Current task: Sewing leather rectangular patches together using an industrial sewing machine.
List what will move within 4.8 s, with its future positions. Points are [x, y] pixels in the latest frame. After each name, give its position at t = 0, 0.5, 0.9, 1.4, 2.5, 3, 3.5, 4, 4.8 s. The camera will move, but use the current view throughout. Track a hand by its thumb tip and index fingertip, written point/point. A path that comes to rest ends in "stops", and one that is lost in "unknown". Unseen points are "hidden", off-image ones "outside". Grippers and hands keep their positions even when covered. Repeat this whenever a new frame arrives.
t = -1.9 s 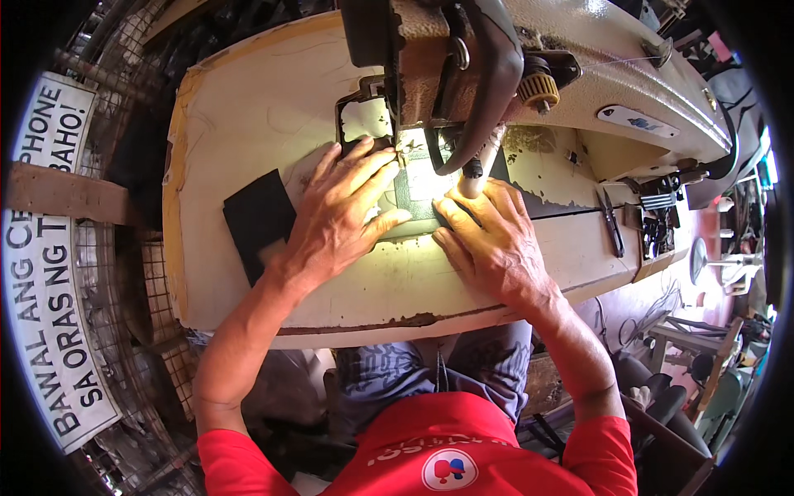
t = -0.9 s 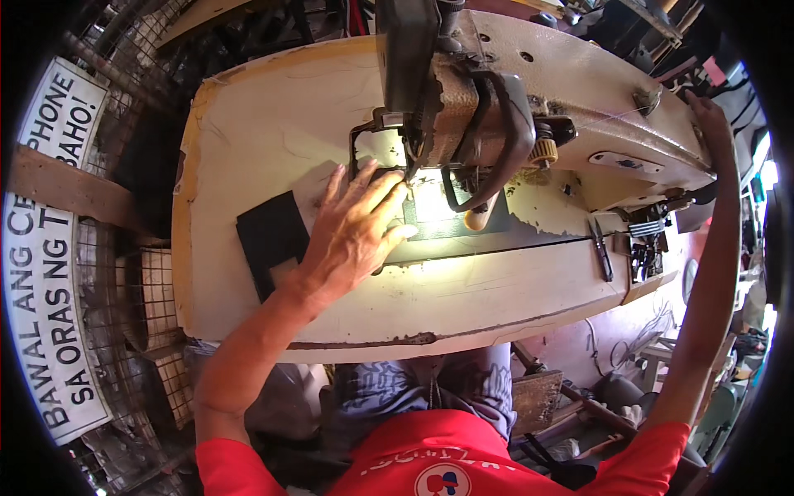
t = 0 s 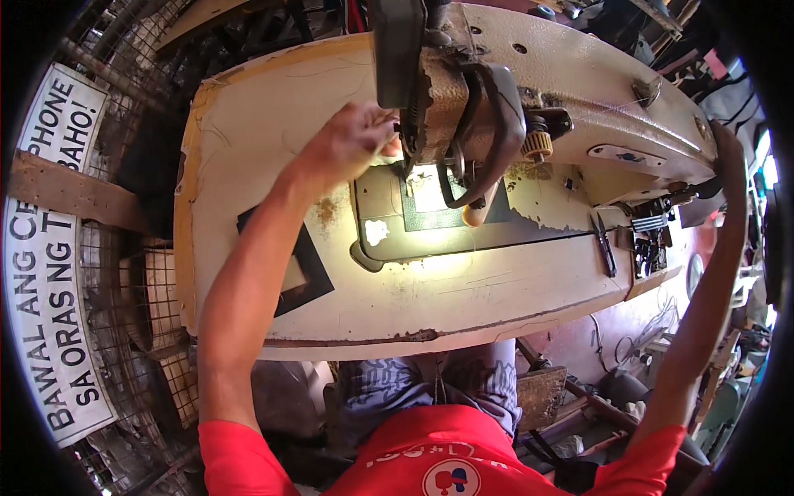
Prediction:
black leather patch with window: [454, 201] [447, 199] [388, 153] [321, 109] [315, 123] stops
black leather patch with window: [293, 263] [293, 263] [293, 263] [293, 263] [281, 261] [400, 272] [431, 268] [448, 251] [450, 245]
left hand: [402, 136]/[401, 137] [409, 83]/[407, 91] [344, 70]/[341, 81] [306, 115]/[288, 121] [251, 237]/[235, 224] [383, 214]/[388, 198] [386, 289]/[386, 254] [403, 283]/[412, 237] [401, 272]/[414, 221]
right hand: [716, 139]/[715, 122] [716, 175]/[709, 165] [715, 140]/[706, 112] [706, 190]/[714, 184] [545, 208]/[559, 181] [568, 205]/[564, 178] [540, 224]/[559, 186] [393, 294]/[436, 245] [543, 214]/[571, 186]

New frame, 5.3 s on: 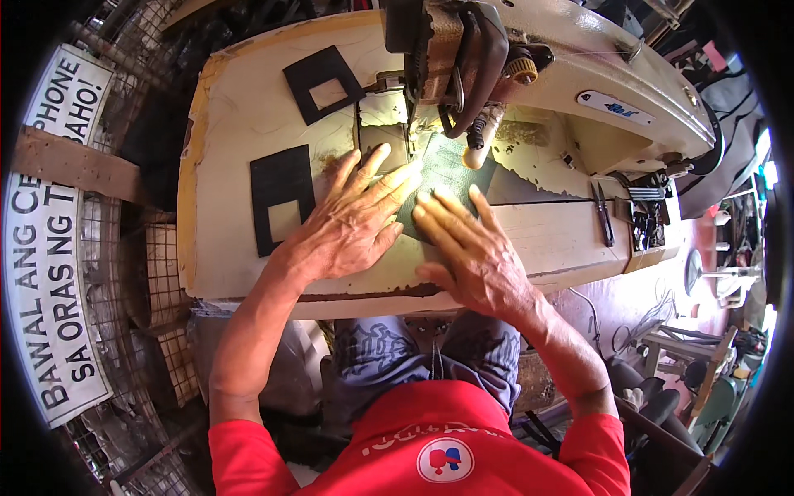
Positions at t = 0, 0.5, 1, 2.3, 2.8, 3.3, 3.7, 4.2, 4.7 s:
black leather patch with window: [447, 188] [446, 188] [457, 192] [462, 189] [463, 190] [455, 192] [449, 182] stops
left hand: [395, 224]/[414, 175] [392, 223]/[414, 174] [387, 196]/[398, 166] [422, 229]/[409, 179] [422, 230]/[414, 182] [393, 185]/[393, 128] [414, 194]/[401, 138] [414, 197]/[398, 146] [412, 201]/[398, 140]
right hand: [421, 270]/[418, 215] [415, 281]/[411, 219] [545, 188]/[566, 159] [535, 195]/[561, 168] [438, 278]/[443, 250] [466, 234]/[459, 208] [459, 214]/[451, 188] [686, 185]/[685, 160] [713, 117]/[712, 102]

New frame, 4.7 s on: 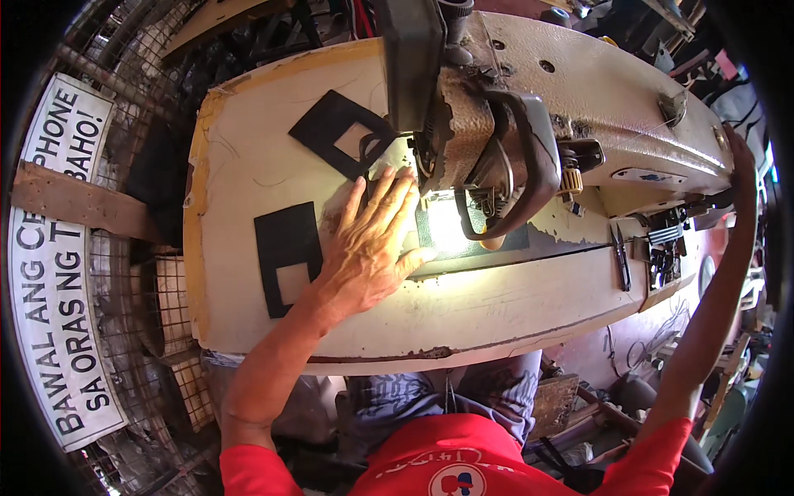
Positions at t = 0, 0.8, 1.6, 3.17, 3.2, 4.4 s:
black leather patch with window: [469, 228] [471, 229] [464, 226] [454, 196] [454, 195] [445, 188]
sewing machine handwheel: [732, 167] [736, 171] [727, 186] [727, 186] [727, 186] [727, 165]
left hand: [425, 255]/[410, 190] [431, 260]/[410, 191] [418, 251]/[413, 215] [411, 230]/[408, 190] [411, 230]/[408, 190] [411, 219]/[409, 188]
right hand: [729, 136]/[728, 119] [735, 186]/[731, 183] [445, 300]/[448, 255] [438, 277]/[444, 222] [437, 277]/[443, 222] [711, 110]/[710, 99]

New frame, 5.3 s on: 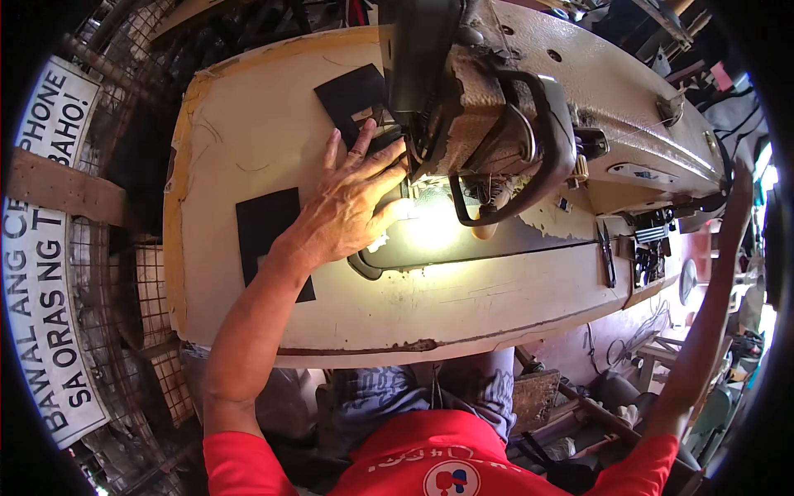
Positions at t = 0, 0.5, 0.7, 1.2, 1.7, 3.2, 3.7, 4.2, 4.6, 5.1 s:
black leather patch with window: [354, 104] [354, 104] [354, 104] [353, 98] [351, 82] [229, 156] stops
black leather patch with window: [437, 181] [439, 182] [445, 180] [445, 166] [445, 166] [445, 166] [443, 212] [441, 233] stops
thread snips: [605, 254] [605, 254] [605, 254] [623, 247] hidden hidden [608, 274] stops
sewing machine handwheel: [723, 174] [726, 169] [728, 178] [724, 191] stops
left hand: [402, 208]/[399, 174] [404, 207]/[404, 172] [404, 194]/[405, 157] [357, 93]/[313, 72] [341, 66]/[329, 65] [215, 137]/[189, 107] [387, 227]/[379, 188] [410, 239]/[398, 192] [409, 239]/[399, 193] [411, 259]/[405, 206]
right hand: [730, 184]/[733, 165] [724, 187]/[726, 172] [711, 211]/[719, 205] [623, 269]/[624, 250] [495, 119]/[488, 109] [565, 246]/[572, 218] [475, 234]/[489, 200] [450, 295]/[473, 251] [451, 298]/[473, 252] [464, 305]/[446, 267]

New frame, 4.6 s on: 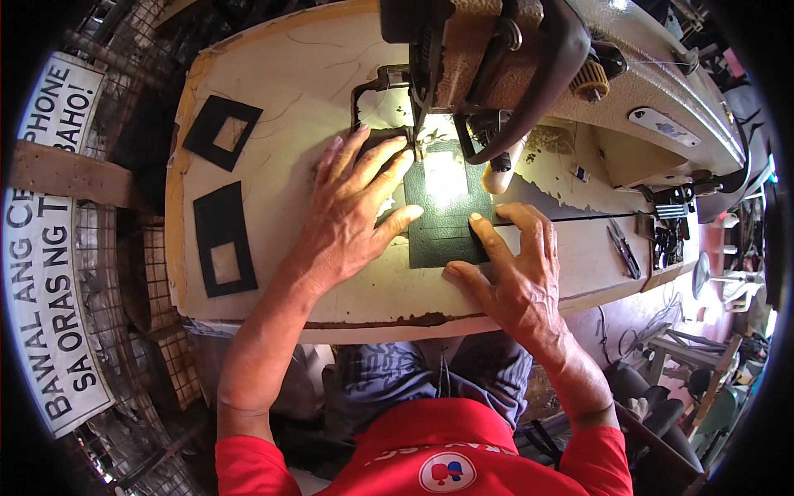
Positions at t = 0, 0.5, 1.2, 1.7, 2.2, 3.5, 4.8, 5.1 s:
black leather patch with window: [447, 205] [445, 202] [443, 193] [443, 187] [448, 178] [447, 174] [418, 182] [423, 183]
left hand: [413, 208]/[402, 159] [416, 229]/[407, 172] [418, 228]/[406, 170] [418, 227]/[408, 171] [418, 214]/[401, 164] [397, 173]/[405, 115] [393, 202]/[398, 161] [399, 209]/[405, 174]
right hand: [458, 271]/[481, 220] [473, 279]/[452, 237] [472, 267]/[453, 224] [463, 253]/[451, 217] [594, 248]/[614, 202] [729, 202]/[745, 184] [459, 263]/[437, 217] [457, 260]/[438, 217]

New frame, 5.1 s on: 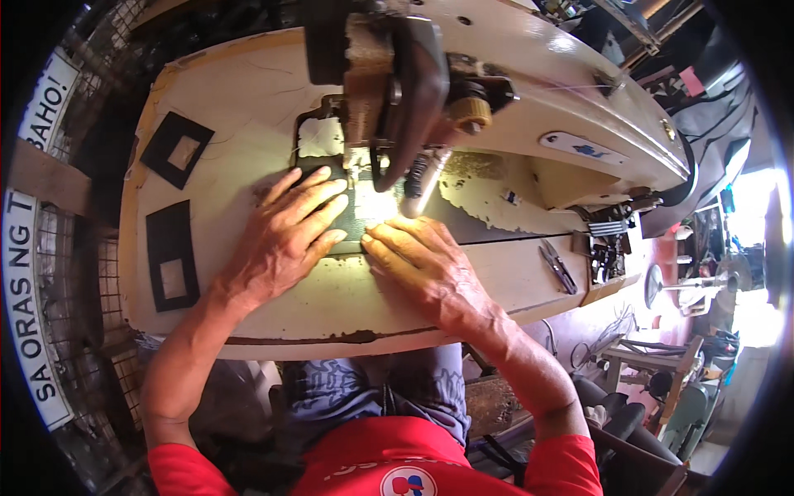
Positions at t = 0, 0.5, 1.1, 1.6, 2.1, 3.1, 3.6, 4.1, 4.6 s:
black leather patch with window: [360, 208] [351, 197] [346, 184] [347, 177] [355, 171] [368, 185] [372, 188] [369, 187] [368, 181]
left hand: [335, 234]/[341, 200] [338, 231]/[341, 195] [337, 220]/[342, 186] [332, 216]/[337, 179] [333, 211]/[340, 173] [326, 180]/[339, 155] [341, 219]/[335, 175] stops
right hand: [390, 282]/[371, 241] [378, 265]/[375, 227] [375, 254]/[374, 213] [544, 249]/[555, 201] [670, 118]/[664, 104] [435, 251]/[431, 223] [402, 259]/[380, 231] [401, 258]/[378, 229] [402, 250]/[376, 220]

